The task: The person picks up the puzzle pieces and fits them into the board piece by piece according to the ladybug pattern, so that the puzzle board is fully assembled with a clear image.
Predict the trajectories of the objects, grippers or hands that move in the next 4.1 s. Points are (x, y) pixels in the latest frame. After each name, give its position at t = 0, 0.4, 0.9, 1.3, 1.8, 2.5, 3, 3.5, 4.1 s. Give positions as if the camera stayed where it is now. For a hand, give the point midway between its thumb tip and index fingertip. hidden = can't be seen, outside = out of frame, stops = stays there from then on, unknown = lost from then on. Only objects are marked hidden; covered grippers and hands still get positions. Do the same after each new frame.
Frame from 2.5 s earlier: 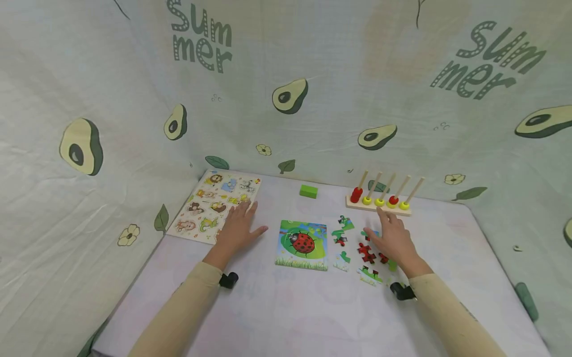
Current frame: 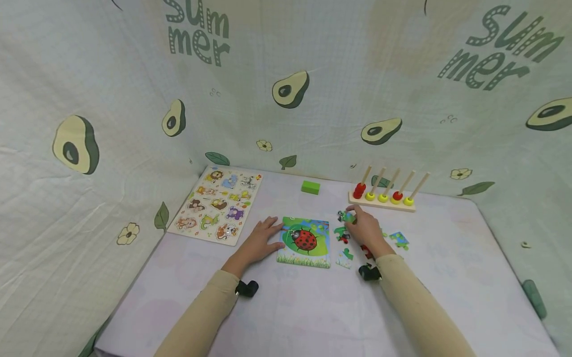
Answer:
green jigsaw corner piece with ladybug antenna: (346, 216) (344, 215) (338, 217) (331, 221) (320, 225) (301, 225) (294, 224) stops
right hand: (351, 217) (351, 215) (344, 214) (335, 217) (325, 220) (305, 224) (298, 224) (295, 223) (292, 230)

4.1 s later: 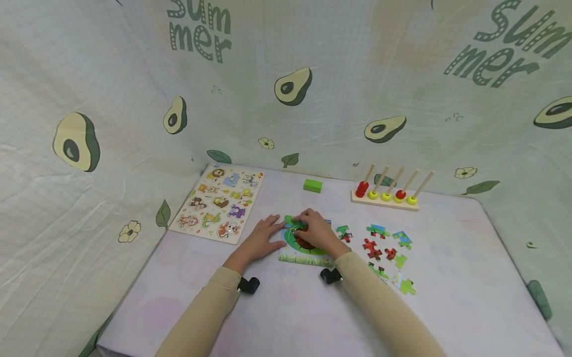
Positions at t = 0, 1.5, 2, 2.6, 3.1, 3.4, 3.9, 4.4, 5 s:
right hand: (294, 229) (301, 227) (316, 231) (350, 233) (377, 235) (384, 235) stops

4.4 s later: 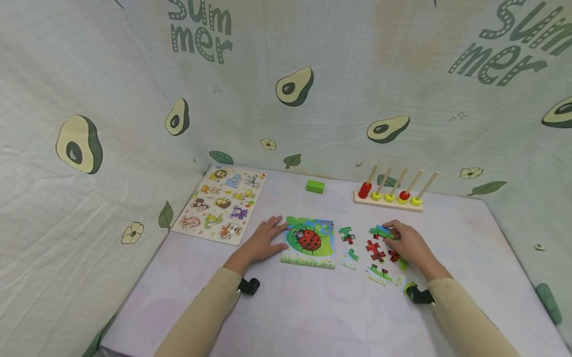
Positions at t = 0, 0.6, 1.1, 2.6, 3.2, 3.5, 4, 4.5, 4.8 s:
blue and green jigsaw edge piece: (381, 231) (379, 233) (374, 234) (326, 229) (313, 226) (310, 225) stops
right hand: (389, 236) (388, 236) (383, 234) (336, 229) (321, 227) (317, 226) (314, 226) (312, 228) (312, 232)

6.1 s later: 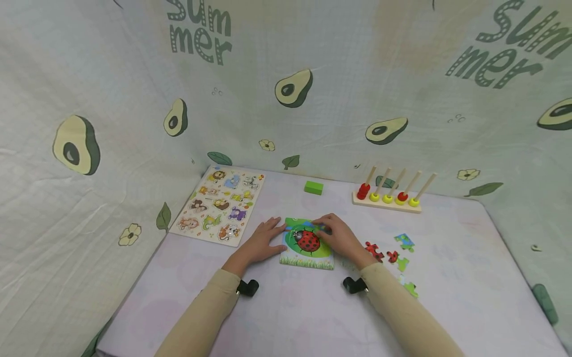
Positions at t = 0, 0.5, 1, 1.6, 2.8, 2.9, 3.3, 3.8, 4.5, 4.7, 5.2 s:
blue sky jigsaw corner piece: (404, 241) (404, 241) (404, 241) hidden (407, 241) (407, 241) (408, 241) (409, 243) (400, 239) (392, 237) (367, 238)
right hand: (316, 230) (333, 229) (359, 231) (389, 237) (410, 244) (411, 244) (415, 244) (419, 243) (408, 239) (399, 239) (374, 238)

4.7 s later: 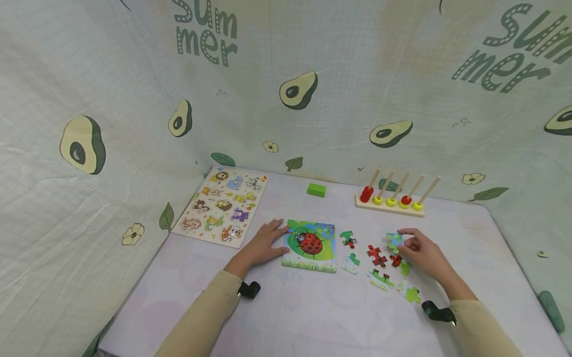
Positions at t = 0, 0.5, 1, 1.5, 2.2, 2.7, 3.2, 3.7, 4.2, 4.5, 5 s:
blue sky jigsaw corner piece: (395, 241) (370, 241) (344, 238) (328, 232) stops
right hand: (403, 242) (378, 242) (351, 239) (335, 234) (328, 235) (327, 237) (335, 234) (350, 238) stops

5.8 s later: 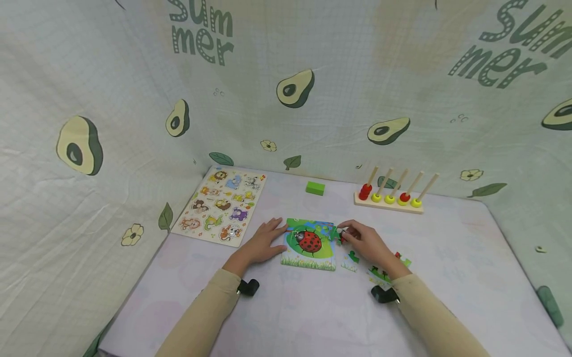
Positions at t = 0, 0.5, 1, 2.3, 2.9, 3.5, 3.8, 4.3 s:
green jigsaw piece with ladybug face: (336, 235) (314, 236) (298, 239) stops
right hand: (344, 233) (322, 237) (304, 239) (295, 246) (295, 246) (311, 245) (333, 244) (364, 246)

